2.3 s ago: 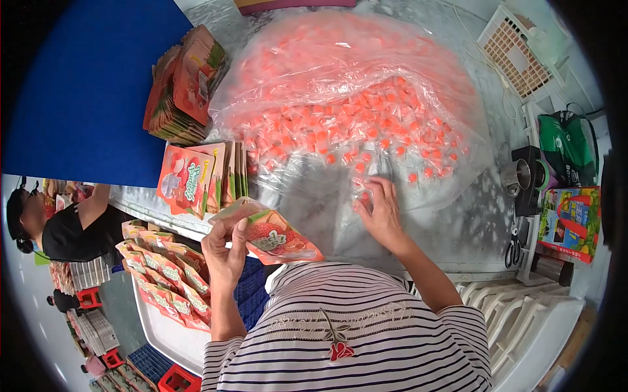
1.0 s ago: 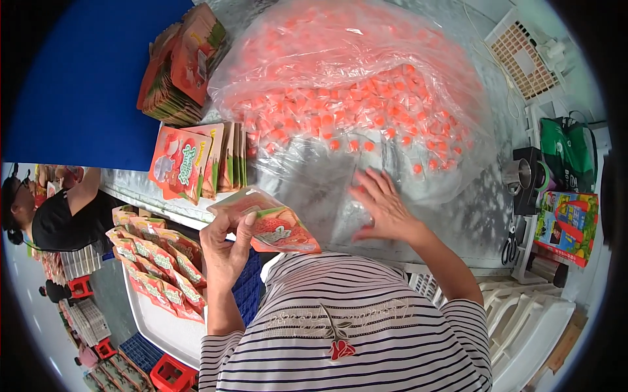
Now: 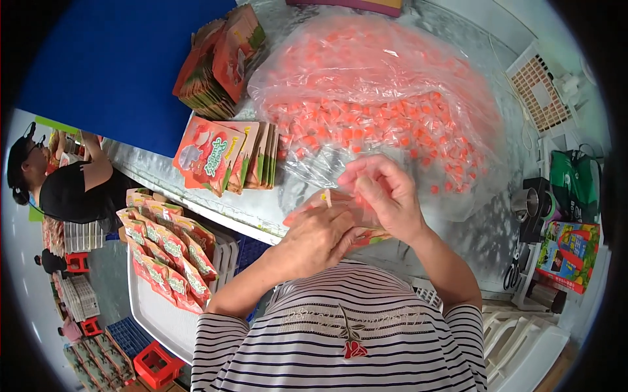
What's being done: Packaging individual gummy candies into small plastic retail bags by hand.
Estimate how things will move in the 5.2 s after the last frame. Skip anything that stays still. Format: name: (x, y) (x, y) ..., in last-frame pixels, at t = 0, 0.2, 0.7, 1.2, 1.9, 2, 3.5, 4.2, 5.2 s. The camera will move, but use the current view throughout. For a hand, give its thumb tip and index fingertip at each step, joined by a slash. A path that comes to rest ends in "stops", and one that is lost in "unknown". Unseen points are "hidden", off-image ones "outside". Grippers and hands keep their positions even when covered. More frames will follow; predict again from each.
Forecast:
red printed candy pouch: (334, 218) (329, 215) (337, 215) (304, 218) (305, 213) (304, 214) (305, 212) (328, 209) (321, 208)
handful of wrapped red gummies: (361, 188) (356, 203) hidden hidden hidden hidden hidden hidden hidden
handful of wrapped red gummies: hidden hidden hidden (369, 153) (370, 169) (368, 172) (359, 204) (349, 170) hidden
left hand: (357, 230)/(353, 223) (354, 232)/(353, 225) (346, 236)/(344, 232) (301, 226)/(294, 229) (295, 217)/(287, 225) (295, 217)/(287, 225) (300, 217)/(292, 223) (345, 229)/(338, 225) (333, 228)/(326, 225)
right hand: (359, 177)/(349, 172) (358, 192)/(351, 179) (348, 245)/(352, 232) (354, 165)/(352, 143) (350, 190)/(356, 163) (352, 195)/(358, 168) (354, 214)/(356, 198) (358, 164)/(348, 164) (365, 205)/(365, 169)

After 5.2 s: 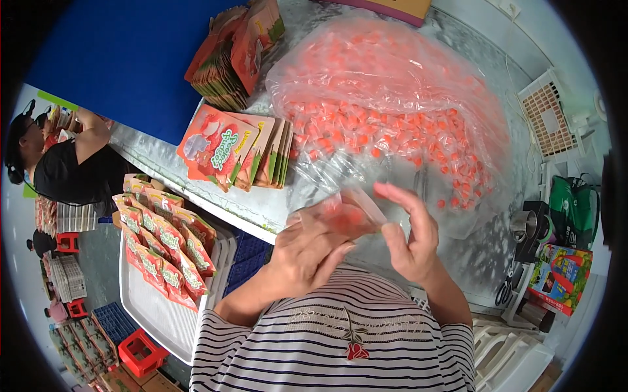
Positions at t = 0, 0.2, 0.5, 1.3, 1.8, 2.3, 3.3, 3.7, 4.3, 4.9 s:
red printed candy pouch: (339, 216) (348, 216) (343, 215) (369, 237) (362, 227) (361, 228) (359, 233) (362, 227) (329, 186) (98, 268)
left hand: (349, 237)/(342, 233) (353, 241)/(351, 233) (354, 245)/(353, 233) (368, 245)/(378, 223) (353, 218)/(371, 214) (330, 197)/(350, 202) (349, 212)/(352, 209) (340, 194)/(345, 209) (340, 223)/(297, 171) (122, 265)/(107, 261)
right hand: (385, 218)/(388, 182) (380, 230)/(392, 195) (373, 240)/(371, 233) (375, 259)/(377, 237) (374, 238)/(386, 227) (383, 217)/(389, 202) (372, 215)/(367, 205) (388, 208)/(383, 203) (348, 217)/(345, 205) (319, 212)/(314, 209)

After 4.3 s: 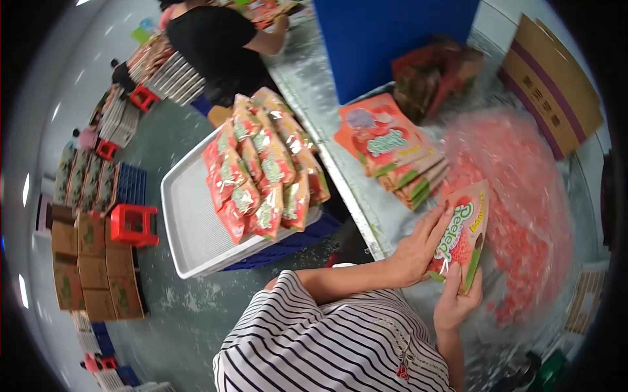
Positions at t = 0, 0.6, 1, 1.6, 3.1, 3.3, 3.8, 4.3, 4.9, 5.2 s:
red printed candy pouch: (459, 235) (191, 138) (195, 154) (223, 128) (228, 137) stops
red printed candy pouch: (381, 135) (381, 135) (381, 135) (381, 135) (406, 229) (413, 268) stops
left hand: (435, 266)/(447, 208) (203, 153)/(192, 138) (206, 168)/(191, 164) (230, 144)/(217, 132) (408, 264)/(443, 250) (404, 271)/(436, 269) (399, 287)/(412, 285) (405, 291)/(414, 286) (408, 274)/(412, 271) (409, 275)/(414, 271)
right hand: (457, 266)/(459, 256) (426, 247)/(421, 241) (439, 260)/(436, 258) (434, 223)/(433, 220) (424, 264)/(426, 267) (419, 272)/(420, 275) (419, 286)/(422, 291) (436, 281)/(443, 280) (486, 298)/(495, 292) (479, 306)/(488, 298)

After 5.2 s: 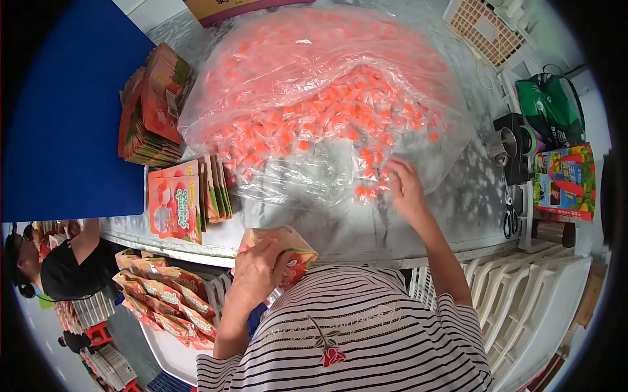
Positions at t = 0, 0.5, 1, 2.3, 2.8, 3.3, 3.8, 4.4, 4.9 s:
red printed candy pouch: (281, 255) (280, 254) (276, 257) (287, 243) (284, 242) (293, 245) (289, 245) stops
handful of wrapped red gummies: (370, 184) (340, 208) (344, 213) (310, 206) hidden hidden hidden hidden hidden
handful of wrapped red gummies: hidden hidden hidden hidden hidden (366, 149) (349, 181) (351, 186) (349, 205)
left hand: (286, 257)/(286, 250) (288, 257)/(285, 251) (281, 258)/(277, 253) (306, 251)/(302, 243) (307, 257)/(313, 242) (296, 254)/(296, 243) (292, 253)/(290, 243) stops
right hand: (392, 175)/(390, 161) (332, 214)/(337, 189) (350, 183)/(343, 174) (300, 207)/(296, 198) (302, 223)/(299, 212) (346, 172)/(343, 160) (349, 174)/(354, 158) (360, 166)/(365, 154) (340, 217)/(334, 190)

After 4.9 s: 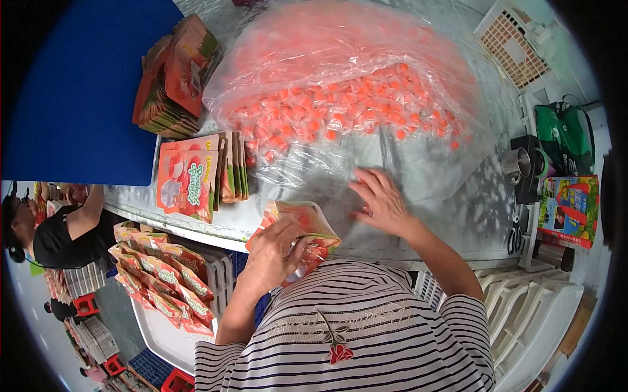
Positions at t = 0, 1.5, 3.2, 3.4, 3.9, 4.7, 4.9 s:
red printed candy pouch: (298, 234) (290, 229) (293, 234) (286, 225) (297, 220) stops
handful of wrapped red gummies: (365, 201) (323, 210) hidden hidden hidden hidden hidden
handful of wrapped red gummies: hidden hidden hidden hidden (338, 143) (358, 179) (355, 174)
left hand: (307, 242)/(305, 232) (328, 245)/(332, 235) (333, 255)/(337, 248) (327, 244)/(326, 241) (317, 242)/(312, 238) (308, 239)/(305, 233) (309, 240)/(306, 234)
right hand: (355, 211)/(354, 183) (333, 218)/(317, 196) (327, 236)/(321, 236) (326, 217)/(315, 214) (359, 165)/(350, 140) (350, 168)/(365, 148) (344, 170)/(359, 157)

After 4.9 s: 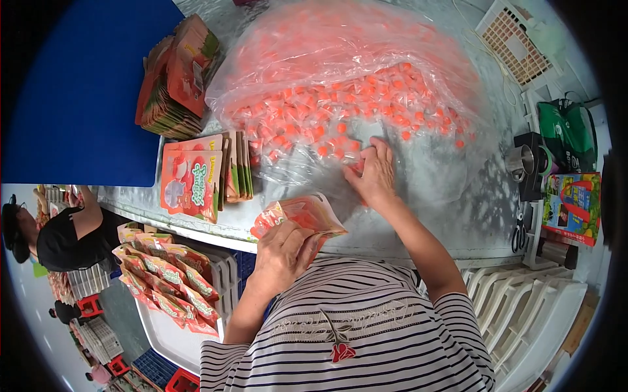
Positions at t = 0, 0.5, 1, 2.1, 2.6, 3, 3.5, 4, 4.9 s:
handful of wrapped red gummies: (359, 172) (373, 193) (373, 193) (370, 202) (391, 193) (334, 184) (320, 210) hidden hidden
left hand: (314, 239)/(311, 233) (313, 237)/(310, 231) (310, 237)/(308, 232) (312, 238)/(309, 231) (320, 236)/(314, 232) (326, 237)/(320, 234) (323, 237)/(319, 230) (309, 239)/(307, 232) (332, 247)/(333, 237)
right hand: (348, 169)/(363, 155) (409, 163)/(404, 158) (374, 153)/(363, 140) (356, 224)/(354, 180) (376, 195)/(379, 189) (332, 175)/(324, 173) (342, 199)/(323, 179) (364, 231)/(358, 220) (331, 231)/(322, 215)

